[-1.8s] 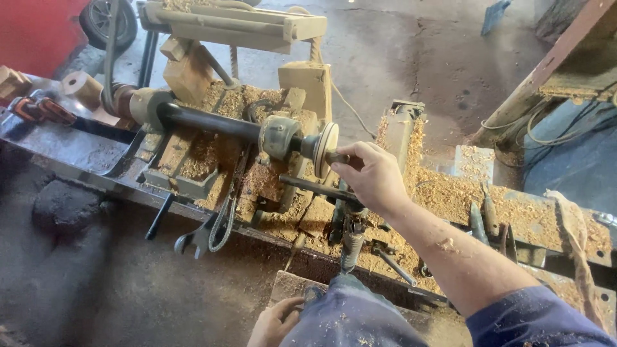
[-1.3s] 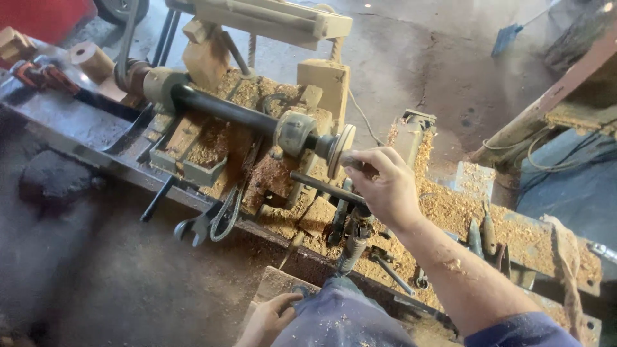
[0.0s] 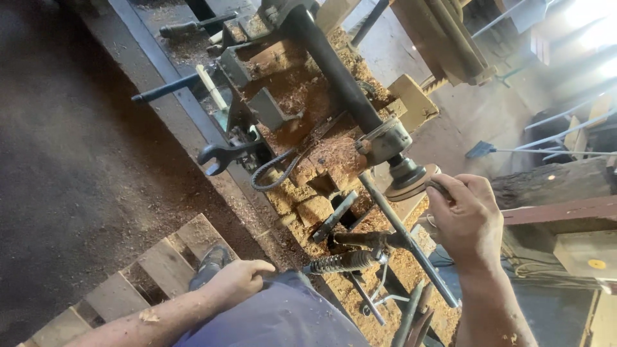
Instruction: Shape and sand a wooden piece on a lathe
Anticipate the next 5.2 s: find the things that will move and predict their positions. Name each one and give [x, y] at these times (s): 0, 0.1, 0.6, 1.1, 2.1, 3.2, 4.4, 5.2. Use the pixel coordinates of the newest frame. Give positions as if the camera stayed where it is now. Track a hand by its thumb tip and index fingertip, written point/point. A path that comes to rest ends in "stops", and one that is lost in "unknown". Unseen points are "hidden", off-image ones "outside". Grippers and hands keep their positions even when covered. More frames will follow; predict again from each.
small brown sanding or wax piece: [437, 186] [435, 185] [432, 181] [432, 180] [467, 335] [442, 310] stops
long beige-brown cloth rag: outside outside outside outside outside outside outside [452, 314]
left hand: [255, 280]/[275, 271] [255, 279]/[275, 272] [252, 280]/[273, 273] [246, 282]/[266, 272] [268, 300]/[277, 290] outside/[312, 331] [295, 337]/[301, 325] [369, 248]/[365, 252]
right hand: [432, 189]/[432, 179] [431, 190]/[430, 177] [422, 187]/[421, 176] [421, 184]/[419, 171] [481, 336]/[482, 338] outside outside [396, 252]/[396, 263]

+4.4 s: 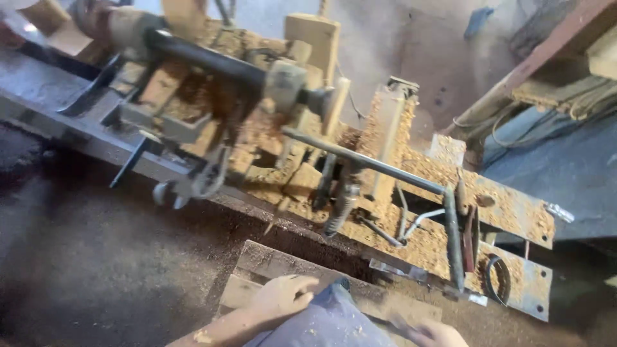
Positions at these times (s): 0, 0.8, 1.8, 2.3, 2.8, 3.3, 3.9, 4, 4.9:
long beige-brown cloth rag: [405, 330] [306, 177] [310, 114] [309, 111] [314, 114] [322, 119] [337, 112] [340, 109] [376, 140]
left hand: [310, 293]/[318, 281] [291, 187]/[292, 192] [302, 118]/[303, 126] [295, 118]/[298, 123] [301, 119]/[301, 122] [306, 117]/[303, 118] [318, 128]/[312, 130] [323, 129]/[316, 137] [346, 128]/[335, 148]
right hand: [395, 320]/[424, 343] [324, 176]/[334, 185] [316, 115]/[330, 132] [314, 113]/[326, 129] [317, 115]/[330, 129] [327, 138]/[335, 140] [327, 119]/[332, 131] [334, 114]/[331, 125] [331, 104]/[335, 118]

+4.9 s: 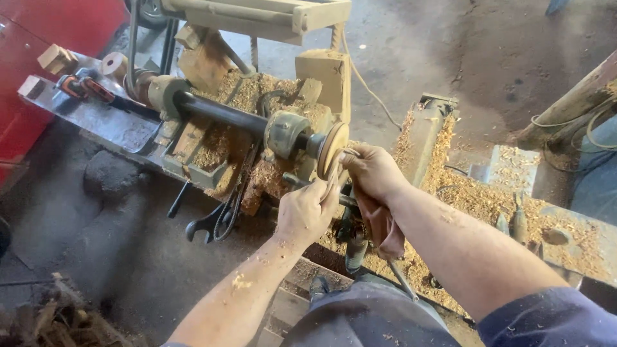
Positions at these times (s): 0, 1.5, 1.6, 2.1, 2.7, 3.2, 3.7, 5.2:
long beige-brown cloth rag: [366, 198] [361, 192] [360, 193] [360, 196] [353, 193] [352, 192] [356, 192] [361, 194]
left hand: [336, 184]/[326, 204] [331, 190]/[318, 208] [331, 190]/[318, 207] [330, 192]/[318, 209] [327, 194]/[318, 209] [326, 192]/[317, 211] [330, 191]/[318, 209] [332, 188]/[319, 209]
right hand: [324, 156]/[331, 169] [331, 157]/[338, 162] [333, 156]/[340, 161] [332, 160]/[338, 162] [331, 166]/[337, 166] [330, 161]/[335, 164] [330, 161]/[336, 169] [333, 156]/[341, 161]

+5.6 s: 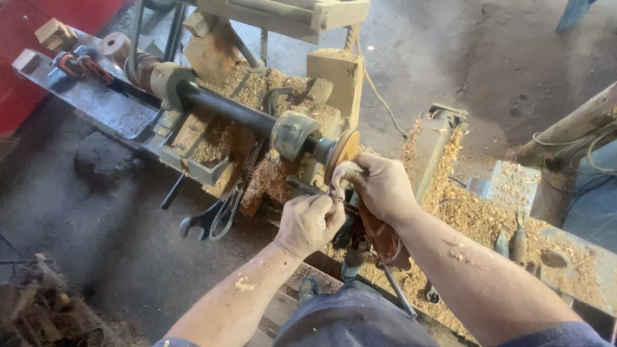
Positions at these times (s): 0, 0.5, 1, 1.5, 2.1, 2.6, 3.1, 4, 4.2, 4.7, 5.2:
long beige-brown cloth rag: [367, 208] [350, 206] [325, 181] [322, 177] [350, 198] [371, 219] [371, 221] [366, 200] [362, 198] [348, 193] [335, 177]
left hand: [340, 200]/[325, 219] [327, 208]/[315, 218] [304, 189]/[301, 196] [298, 182]/[301, 188] [318, 197]/[311, 204] [332, 214]/[324, 222] [335, 221]/[329, 234] [348, 204]/[332, 216] [346, 204]/[331, 218] [335, 208]/[319, 220] [311, 184]/[310, 190]
right hand: [340, 170]/[348, 175] [326, 177]/[339, 185] [322, 175]/[338, 194] [325, 173]/[337, 188] [336, 187]/[338, 179] [345, 190]/[342, 188] [341, 192]/[339, 192] [352, 149]/[354, 164] [350, 150]/[353, 166] [340, 161]/[345, 174] [337, 165]/[345, 184]

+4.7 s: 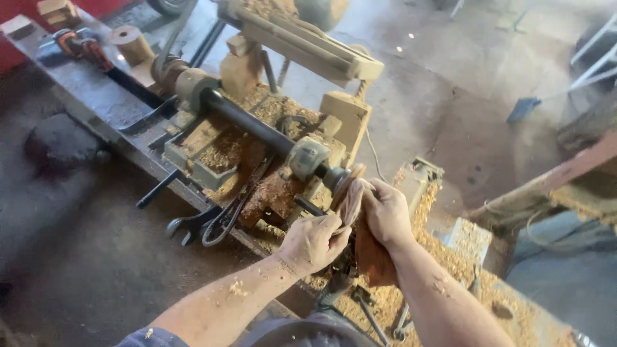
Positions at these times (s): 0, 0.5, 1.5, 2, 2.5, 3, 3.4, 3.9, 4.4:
long beige-brown cloth rag: [360, 217] [358, 200] [355, 201] [353, 212] [355, 230] [354, 229] [356, 229] [343, 226] [328, 220]
left hand: [347, 228]/[331, 236] [326, 204]/[323, 209] [319, 203]/[319, 197] [322, 211]/[317, 206] [324, 214]/[318, 218] [341, 242]/[334, 249] [348, 245]/[341, 254] [344, 262]/[324, 271] [327, 267]/[311, 278]
right hand: [355, 188]/[357, 200] [352, 191]/[356, 209] [348, 197]/[363, 216] [345, 203]/[349, 215] [349, 210]/[351, 218] [357, 202]/[352, 206] [358, 202]/[352, 206] [355, 202]/[356, 214] [357, 209]/[350, 221]

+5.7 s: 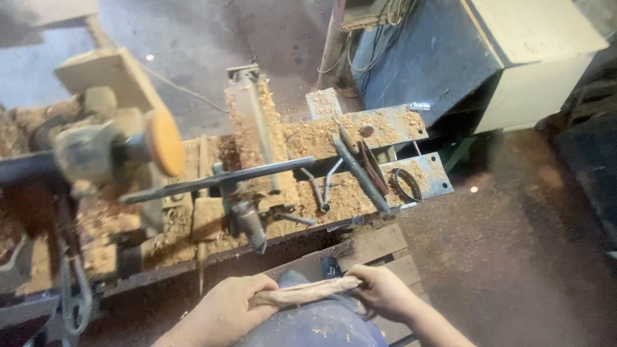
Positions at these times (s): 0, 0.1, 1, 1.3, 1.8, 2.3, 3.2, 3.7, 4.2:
long beige-brown cloth rag: [308, 291] [333, 276] [411, 153] [411, 150] [395, 143] stops
left hand: [274, 309]/[278, 301] [297, 297]/[301, 285] [423, 171]/[423, 172] [368, 226]/[367, 224] [277, 287]/[283, 282] [239, 341]/[242, 336] [285, 313]/[280, 310] [290, 291]/[288, 289] [204, 334]/[206, 331]
right hand: [342, 290]/[348, 293] [373, 281]/[377, 282] [447, 188]/[448, 181] [447, 189]/[448, 179] [358, 215]/[354, 210] [376, 289]/[381, 280] [387, 228]/[381, 219] unknown

